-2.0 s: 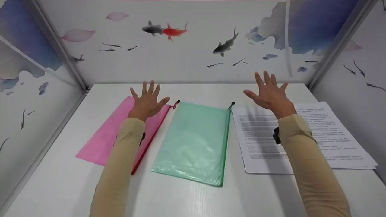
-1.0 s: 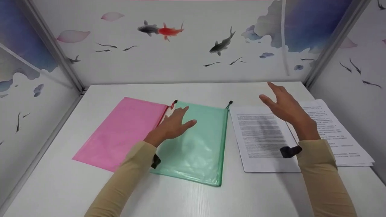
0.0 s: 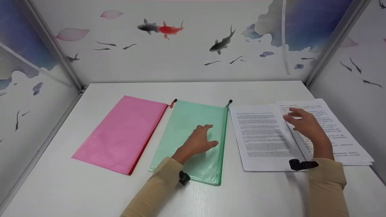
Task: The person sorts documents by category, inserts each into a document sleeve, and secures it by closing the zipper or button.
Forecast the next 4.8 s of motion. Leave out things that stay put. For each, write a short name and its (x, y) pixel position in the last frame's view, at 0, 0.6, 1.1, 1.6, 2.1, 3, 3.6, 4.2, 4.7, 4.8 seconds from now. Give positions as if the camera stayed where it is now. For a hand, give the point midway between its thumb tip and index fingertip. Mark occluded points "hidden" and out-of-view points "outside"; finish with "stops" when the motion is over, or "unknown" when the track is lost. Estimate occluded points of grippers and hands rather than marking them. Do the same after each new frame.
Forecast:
green translucent zipper pouch: (191, 137) (191, 137) (191, 137) (189, 139) (188, 136) (186, 132) (185, 130) (184, 124) stops
white document with dense printed paragraphs: (263, 137) (263, 137) (263, 137) (262, 136) (262, 135) (262, 128) (258, 126) (258, 121) (258, 115) (257, 114)
left hand: (218, 134) (225, 140) (225, 149) (222, 149) (221, 144) (215, 138) (212, 136) (209, 128) (207, 125) (207, 124)
right hand: (287, 112) (287, 123) (288, 130) (288, 133) (289, 133) (288, 119) (285, 117) (286, 114) (288, 109) (288, 109)

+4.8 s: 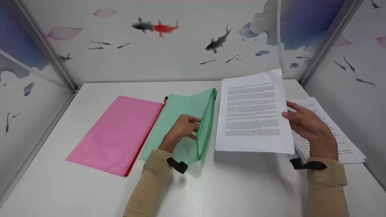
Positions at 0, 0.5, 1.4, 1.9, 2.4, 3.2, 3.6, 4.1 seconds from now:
white document with dense printed paragraphs: (253, 113) (249, 113) (243, 117) (240, 116) (236, 115) (228, 117) (224, 119) (221, 119)
right hand: (283, 108) (278, 109) (269, 112) (268, 111) (265, 110) (255, 109) (252, 110) (248, 112)

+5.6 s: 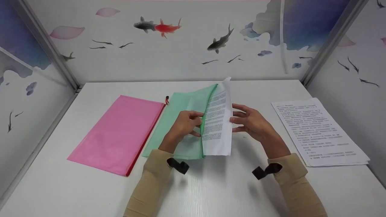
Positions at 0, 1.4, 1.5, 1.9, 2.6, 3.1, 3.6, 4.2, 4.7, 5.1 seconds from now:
green translucent zipper pouch: (179, 121) (183, 120) (184, 120) (186, 120) (185, 120) (186, 120) stops
white document with dense printed paragraphs: (213, 121) (203, 122) (202, 122) (192, 121) (191, 121) stops
right hand: (232, 112) (218, 114) (217, 114) (214, 115) (213, 114) (223, 105) (215, 92) (214, 80) (221, 77) (222, 82)

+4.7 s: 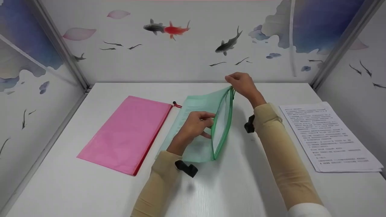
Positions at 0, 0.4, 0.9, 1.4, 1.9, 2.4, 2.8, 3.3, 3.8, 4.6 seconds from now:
left hand: (217, 119) (217, 119) (218, 120) (222, 132) (228, 137) (237, 114) (237, 105) (237, 101) (236, 102) (238, 109)
right hand: (229, 79) (230, 84) (233, 88) (236, 89) (235, 90) (233, 88) stops

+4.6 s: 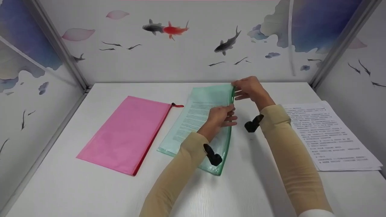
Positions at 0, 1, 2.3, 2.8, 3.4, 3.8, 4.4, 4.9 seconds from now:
green translucent zipper pouch: (200, 125) (201, 124) (205, 121) (210, 120) (216, 120) (219, 120) (218, 126) (218, 129)
white document with dense printed paragraphs: (198, 124) (200, 123) (204, 122) (209, 121) (215, 120) (217, 120) (217, 125) (216, 127)
left hand: (237, 108) (232, 127) (220, 158) (221, 172) (217, 186) (215, 189) (214, 179) (213, 173)
right hand: (235, 86) (237, 83) (242, 81) (247, 79) (256, 79) (259, 79) (263, 90) (263, 104)

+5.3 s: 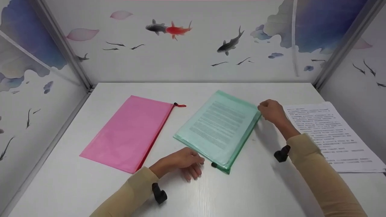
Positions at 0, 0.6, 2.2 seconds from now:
left hand: (206, 165) (186, 143) (157, 126)
right hand: (262, 106) (265, 111) (335, 124)

